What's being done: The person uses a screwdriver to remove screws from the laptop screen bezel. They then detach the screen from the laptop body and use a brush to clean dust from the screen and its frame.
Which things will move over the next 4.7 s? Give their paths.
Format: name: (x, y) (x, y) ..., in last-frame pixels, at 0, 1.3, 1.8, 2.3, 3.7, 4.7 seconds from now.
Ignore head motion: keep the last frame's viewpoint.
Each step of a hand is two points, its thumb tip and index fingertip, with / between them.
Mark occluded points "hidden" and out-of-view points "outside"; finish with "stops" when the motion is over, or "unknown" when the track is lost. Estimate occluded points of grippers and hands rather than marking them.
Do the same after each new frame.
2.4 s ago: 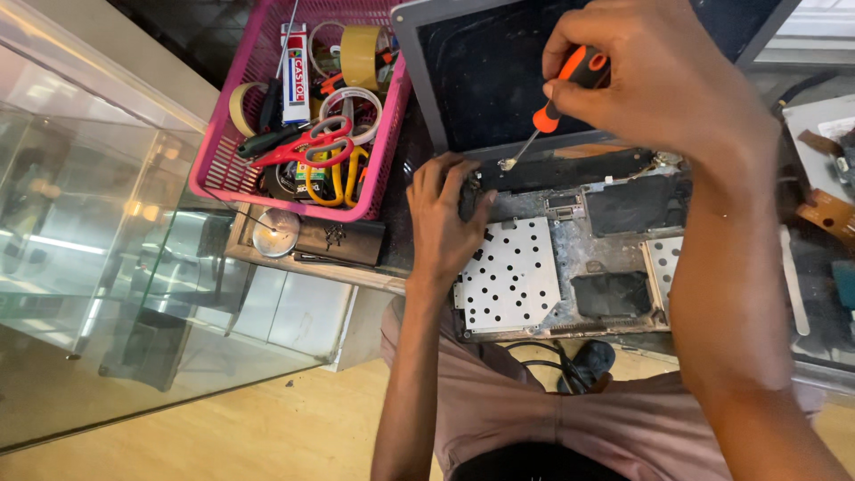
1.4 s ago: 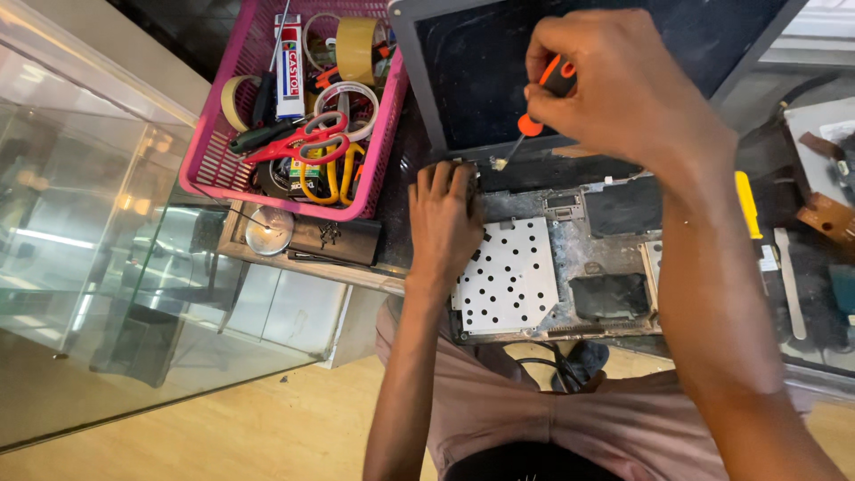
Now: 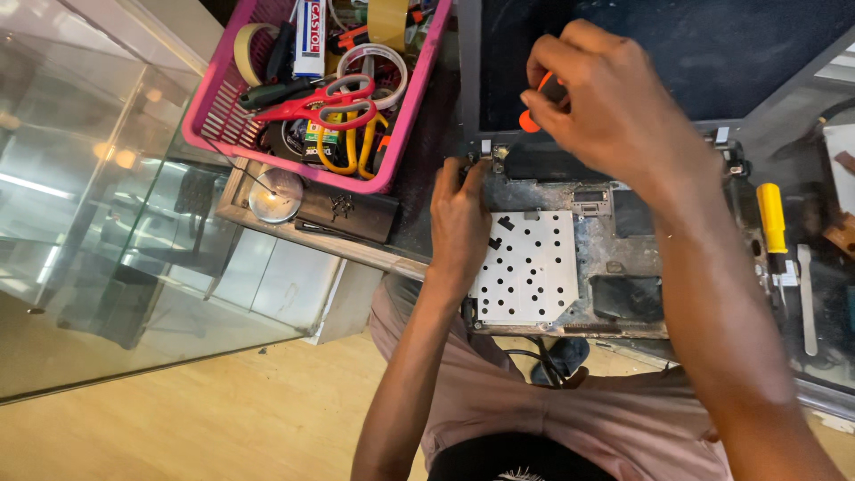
orange and black screwdriver: (537, 111) (514, 122) (514, 123) (518, 126) (603, 122) (538, 129)
left hand: (473, 194)/(489, 167) (472, 184)/(491, 172) (475, 181)/(479, 169) (477, 179)/(481, 167) (497, 176)/(497, 176) (479, 201)/(489, 185)
right hand: (527, 103)/(538, 93) (548, 125)/(503, 122) (553, 124)/(510, 123) (529, 129)/(509, 85) (615, 130)/(616, 110) (547, 144)/(535, 125)

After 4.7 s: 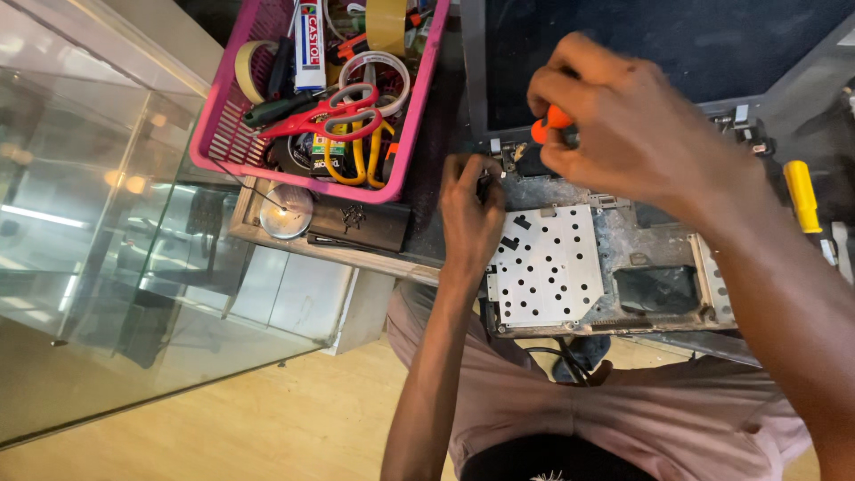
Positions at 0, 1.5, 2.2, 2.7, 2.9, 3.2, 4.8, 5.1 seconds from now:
orange and black screwdriver: (549, 124) (525, 119) (528, 125) (531, 130) (538, 131) hidden hidden hidden
left hand: (491, 201)/(500, 185) (488, 201)/(499, 183) (492, 199)/(501, 185) (493, 201)/(503, 186) (497, 200)/(506, 188) (496, 201)/(507, 189) (500, 191)/(508, 157) (515, 184)/(518, 169)
right hand: (559, 139)/(546, 120) (558, 120)/(492, 106) (513, 139)/(517, 84) (538, 150)/(512, 97) (555, 123)/(521, 87) (532, 133)/(551, 98) unknown

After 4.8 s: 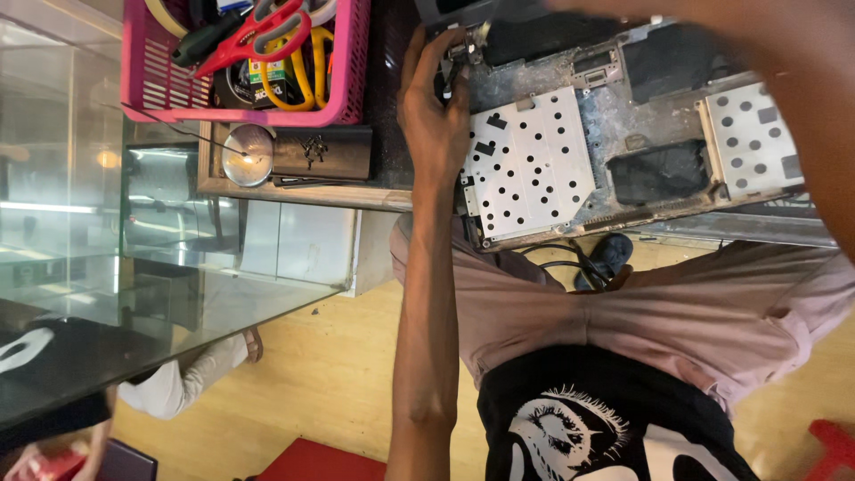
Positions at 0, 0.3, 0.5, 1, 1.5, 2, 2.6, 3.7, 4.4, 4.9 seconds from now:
partly disassembled grey laptop: (604, 53) (604, 53) (604, 53) (604, 53) (604, 53) (604, 53) (604, 53) (597, 20) (588, 25) (588, 30)
left hand: (460, 88)/(461, 41) (474, 76)/(474, 55) (471, 80)/(476, 60) (490, 78)/(475, 47) (493, 65)/(496, 50) (478, 85)/(487, 58) (476, 86)/(486, 61) (474, 111)/(394, 76) (475, 116)/(416, 77) (436, 89)/(438, 82)

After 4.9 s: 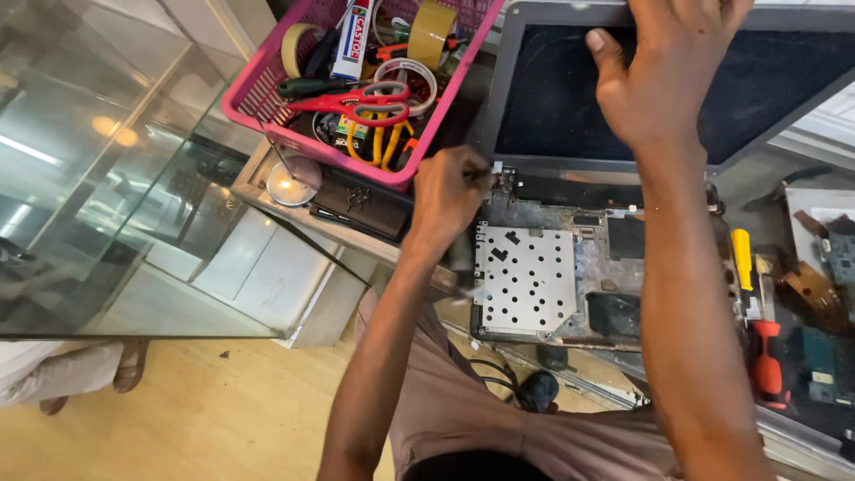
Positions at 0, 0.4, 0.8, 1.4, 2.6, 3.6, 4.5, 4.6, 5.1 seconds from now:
left hand: (487, 189)/(490, 185) (565, 256)/(540, 190) (590, 262)/(555, 205) (589, 258)/(554, 202) (525, 342)/(511, 302) (489, 202)/(482, 159) (494, 203)/(487, 155) (493, 200)/(489, 153) (503, 209)/(491, 159)
right hand: (586, 36)/outside (594, 24)/outside (591, 29)/(627, 21) (590, 23)/outside (615, 32)/outside (576, 40)/(622, 14) (529, 195)/(523, 186) (516, 234)/(506, 212) (535, 251)/(514, 235)

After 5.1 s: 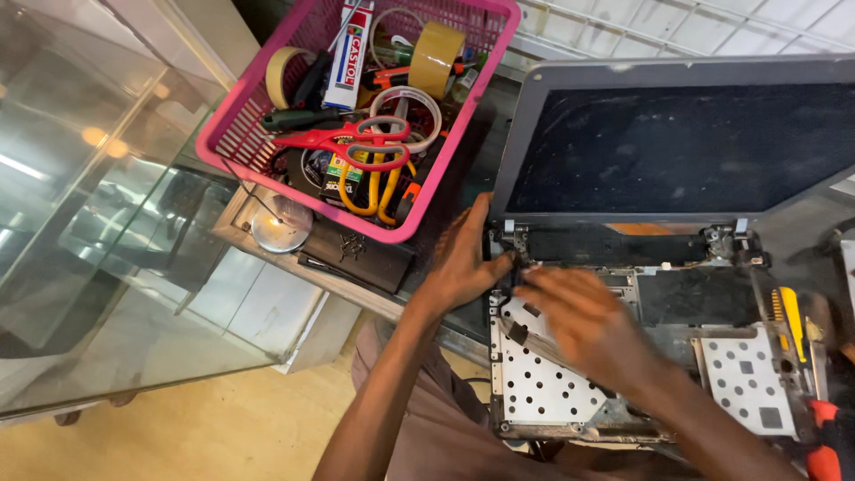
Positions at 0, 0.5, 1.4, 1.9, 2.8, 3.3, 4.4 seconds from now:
left hand: (514, 265)/(500, 205) (512, 269)/(502, 203) (509, 265)/(502, 198) (511, 264)/(505, 202) (523, 259)/(517, 216) (523, 262)/(518, 191) (512, 263)/(487, 218)
right hand: (551, 317)/(527, 297) (530, 263)/(563, 244) (553, 250)/(560, 240) (564, 254)/(565, 248) (777, 258)/(787, 232) (780, 242)/(788, 208) (787, 251)/(776, 206)

